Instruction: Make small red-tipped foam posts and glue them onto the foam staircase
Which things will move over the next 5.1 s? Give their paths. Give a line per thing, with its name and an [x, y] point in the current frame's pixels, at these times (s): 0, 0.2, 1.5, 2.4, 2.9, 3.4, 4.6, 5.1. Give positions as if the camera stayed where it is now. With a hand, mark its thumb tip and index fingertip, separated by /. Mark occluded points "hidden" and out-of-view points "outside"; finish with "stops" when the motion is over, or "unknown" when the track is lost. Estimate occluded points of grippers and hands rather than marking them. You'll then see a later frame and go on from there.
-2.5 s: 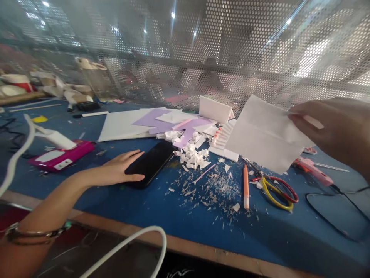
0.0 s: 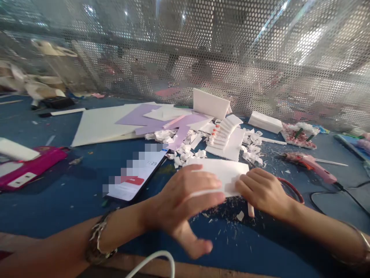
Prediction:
white tissue sheet: [220, 176] [221, 192] [219, 192] [218, 189] [220, 184] [222, 189] [240, 160] [219, 155]
red and yellow scissors: [286, 188] [286, 188] [286, 188] [286, 188] [286, 188] [286, 188] [286, 188] [281, 172]
left hand: [208, 251]/[224, 196] [212, 199]/[223, 187] [207, 192]/[213, 184] [207, 187]/[203, 188] [205, 182]/[209, 178] [212, 191]/[216, 187] [228, 184]/[224, 178] [221, 176]/[225, 175]
right hand: [241, 184]/[244, 192] [230, 194]/[234, 200] [231, 192]/[231, 192] [230, 184]/[232, 187] [232, 181]/[226, 172] [233, 189]/[229, 190] [278, 172]/[289, 183] [283, 177]/[295, 179]

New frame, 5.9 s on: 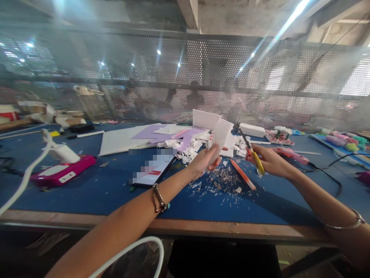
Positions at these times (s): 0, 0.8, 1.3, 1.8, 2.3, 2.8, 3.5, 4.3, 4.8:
white tissue sheet: [219, 140] [229, 145] [229, 145] [223, 151] [223, 150] [222, 149] [223, 151] stops
red and yellow scissors: [253, 152] [251, 165] [251, 164] [253, 164] [252, 164] [251, 162] [250, 164] stops
left hand: [217, 144]/[227, 150] [226, 152]/[233, 161] [225, 152]/[231, 162] [223, 155]/[225, 156] [224, 150]/[222, 155] [223, 149]/[222, 152] [225, 154]/[224, 155] [226, 153]/[228, 155] [225, 152]/[225, 157]
right hand: [246, 158]/[251, 159] [242, 171]/[246, 170] [242, 168]/[251, 170] [244, 167]/[257, 171] [242, 170]/[258, 172] [241, 167]/[258, 172] [244, 172]/[251, 172] [243, 171]/[252, 174] [240, 168]/[253, 176]

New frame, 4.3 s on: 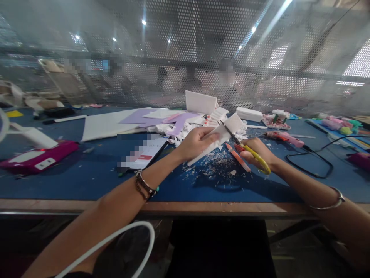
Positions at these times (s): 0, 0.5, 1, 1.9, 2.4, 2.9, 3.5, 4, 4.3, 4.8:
white tissue sheet: [219, 137] [217, 136] [218, 133] [214, 124] [214, 124] [210, 119] [218, 128] [218, 128] [218, 129] [221, 122]
red and yellow scissors: [246, 148] [244, 147] [245, 143] [249, 137] [254, 136] [244, 149] [243, 149] [243, 148] [243, 147] [248, 142]
left hand: [221, 136]/[222, 138] [220, 134]/[219, 140] [219, 136]/[218, 139] [215, 128]/[211, 135] [215, 127]/[210, 135] [211, 124]/[208, 130] [221, 134]/[216, 140] [220, 134]/[216, 137] [219, 133]/[215, 137] [217, 131]/[215, 130]
right hand: [238, 153]/[247, 156] [235, 150]/[248, 159] [236, 144]/[249, 157] [243, 135]/[246, 151] [246, 135]/[246, 145] [238, 158]/[245, 159] [235, 155]/[242, 158] [233, 152]/[245, 157] [232, 149]/[248, 156] [236, 142]/[250, 154]

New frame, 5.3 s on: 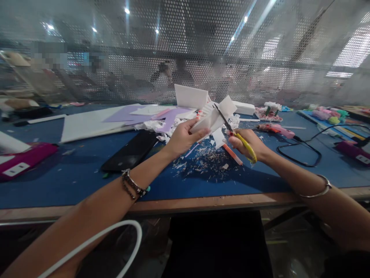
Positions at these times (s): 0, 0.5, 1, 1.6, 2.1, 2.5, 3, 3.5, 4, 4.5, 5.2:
white tissue sheet: [212, 119] [216, 116] [213, 117] [205, 113] [200, 108] [208, 112] [213, 116] [210, 114] [210, 115] [215, 121] [214, 121]
red and yellow scissors: [236, 135] [241, 132] [242, 130] [243, 127] [234, 139] [233, 142] [235, 143] [234, 142] stops
left hand: [210, 130]/[208, 128] [206, 124]/[205, 128] [205, 123]/[205, 127] [200, 119]/[199, 123] [196, 113]/[195, 117] [204, 120]/[197, 124] [208, 123]/[201, 127] [207, 121]/[203, 125] [208, 122]/[207, 124] [214, 128]/[213, 130] [212, 126]/[212, 128]
right hand: [226, 139]/[238, 146] [229, 132]/[244, 144] [230, 130]/[244, 144] [230, 130]/[241, 138] [222, 149]/[230, 142] [219, 153]/[226, 146] [221, 146]/[233, 149] [219, 146]/[238, 150] [221, 144]/[235, 149] [222, 143]/[234, 149] [221, 143]/[240, 150]

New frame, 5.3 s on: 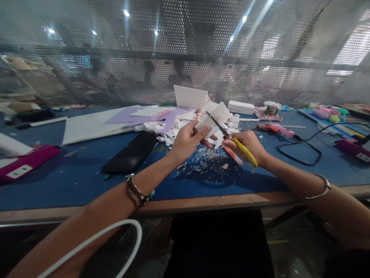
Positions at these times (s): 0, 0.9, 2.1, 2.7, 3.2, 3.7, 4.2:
white tissue sheet: [213, 120] [203, 131] [202, 151] [198, 156] [203, 157] [202, 163] [206, 147]
red and yellow scissors: [234, 140] [249, 121] [256, 144] [253, 132] [250, 127] stops
orange-red marker: [233, 154] [233, 154] [250, 134] [248, 139] [241, 129] stops
small white tissue pieces: hidden [217, 141] [217, 141] [217, 141] [208, 143] [217, 141] [222, 112]
left hand: [211, 127]/[211, 128] [206, 130]/[201, 132] [206, 161]/[207, 147] [196, 165]/[193, 156] [195, 148]/[199, 145] [195, 153]/[202, 154] [198, 138]/[197, 137]
right hand: [220, 143]/[239, 149] [238, 123]/[248, 131] [253, 139]/[251, 133] [257, 144]/[245, 137] [212, 150]/[202, 142] [219, 140]/[210, 144] [205, 143]/[201, 136]

